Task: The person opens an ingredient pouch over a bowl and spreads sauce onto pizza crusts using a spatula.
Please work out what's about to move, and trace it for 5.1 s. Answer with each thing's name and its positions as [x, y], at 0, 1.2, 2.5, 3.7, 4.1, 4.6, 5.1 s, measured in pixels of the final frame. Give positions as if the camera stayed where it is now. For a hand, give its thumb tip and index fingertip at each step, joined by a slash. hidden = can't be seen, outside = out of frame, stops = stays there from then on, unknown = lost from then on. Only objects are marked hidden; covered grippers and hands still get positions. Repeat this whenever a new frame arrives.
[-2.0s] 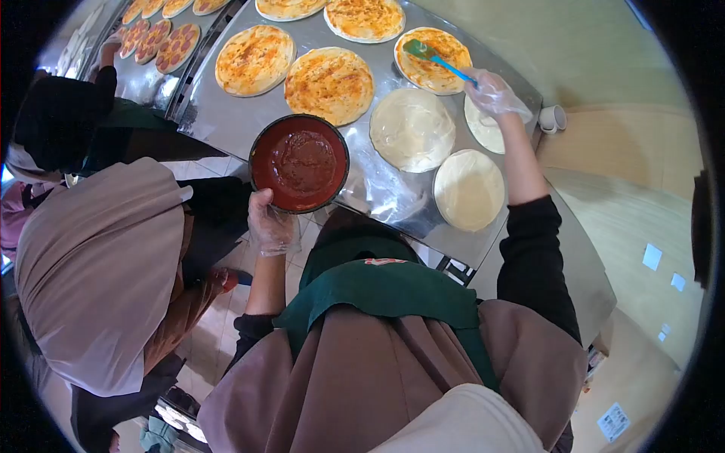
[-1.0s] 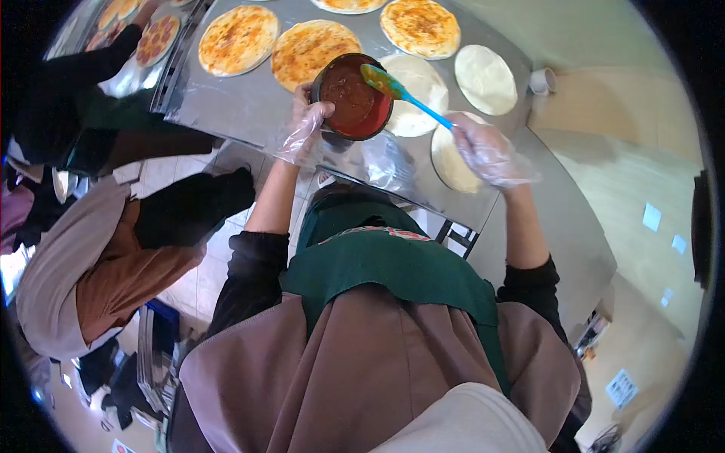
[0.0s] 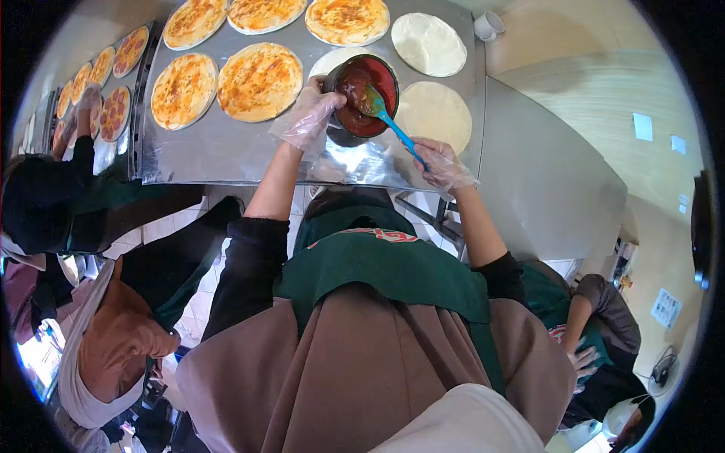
red and black sauce bowl: [361, 96] [374, 75] [357, 90] [354, 93] [353, 97] [346, 96] [337, 100]
blue silicone spatula: [393, 127] [457, 58] [459, 59] [434, 45] [434, 40] [435, 46] [440, 36]
left hand: [343, 97]/[333, 81] [343, 77]/[345, 69] [327, 102]/[325, 88] [324, 106]/[320, 91] [325, 111]/[321, 95] [316, 112]/[316, 97] [307, 119]/[304, 102]
right hand: [415, 146]/[407, 143] [473, 89]/[473, 79] [476, 90]/[471, 80] [454, 72]/[447, 61] [464, 51]/[456, 44] [459, 69]/[451, 60] [469, 55]/[460, 48]

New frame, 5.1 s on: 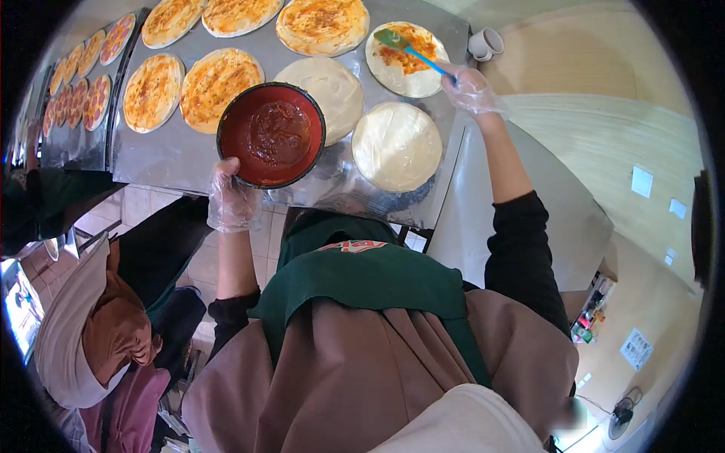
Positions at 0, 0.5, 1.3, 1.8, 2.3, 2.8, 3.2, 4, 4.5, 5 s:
red and black sauce bowl: [271, 135] [269, 138] [266, 135] [263, 134] [270, 132] [273, 128] [284, 126] [274, 126] [272, 138] [276, 141]
blue silicone spatula: [416, 54] [449, 80] [398, 66] [433, 89] [441, 60] [471, 70] [438, 109] [446, 85] [449, 94] [443, 104]
left hand: [233, 160]/[240, 134] [231, 162]/[238, 140] [227, 160]/[236, 138] [224, 159]/[234, 134] [232, 156]/[243, 132] [234, 150]/[244, 127] [245, 145]/[255, 123] [234, 146]/[244, 122] [234, 160]/[241, 133] [235, 160]/[245, 133]
right hand: [447, 79]/[438, 70] [483, 101]/[472, 90] [431, 84]/[423, 73] [465, 116]/[458, 100] [467, 89]/[464, 80] [488, 101]/[490, 98] [469, 131]/[466, 125] [466, 122]/[463, 113] [460, 132]/[459, 119] [454, 139]/[453, 125]

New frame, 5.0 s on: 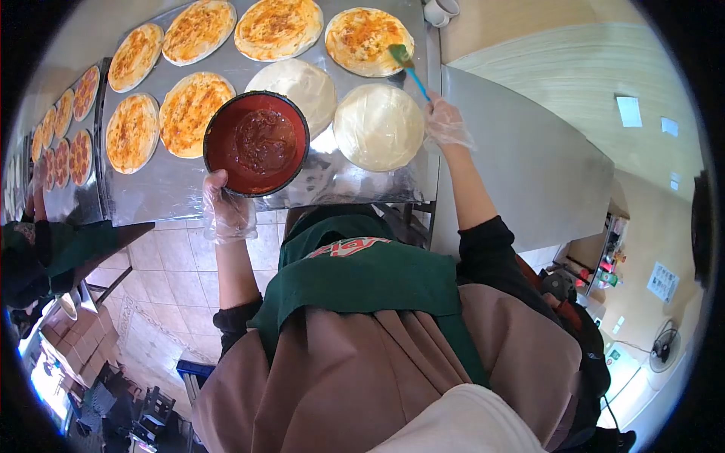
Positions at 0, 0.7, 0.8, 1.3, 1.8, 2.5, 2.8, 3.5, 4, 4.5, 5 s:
red and black sauce bowl: [256, 144] [257, 143] [260, 144] [260, 138] [253, 137] [237, 136] [243, 133] [251, 132] [242, 117] [211, 151] [189, 170]
blue silicone spatula: [411, 74] [406, 70] [425, 60] [403, 81] [383, 81] [432, 66] [368, 38] [408, 20] [305, 99] [248, 190] [226, 204]
left hand: [221, 170]/[226, 144] [222, 168]/[227, 143] [223, 169]/[229, 143] [223, 163]/[228, 138] [216, 163]/[221, 139] [202, 163]/[210, 138] [209, 161]/[215, 136] [218, 160]/[222, 137] [216, 144]/[222, 125] [188, 182]/[193, 160] [170, 207]/[173, 184]
right hand: [430, 105]/[427, 92] [420, 110]/[415, 100] [438, 90]/[437, 80] [420, 119]/[415, 106] [401, 123]/[400, 107] [463, 98]/[458, 81] [404, 57]/[400, 47] [433, 38]/[435, 36] [363, 112]/[351, 118] [271, 176]/[267, 186] [298, 40]/[287, 45]

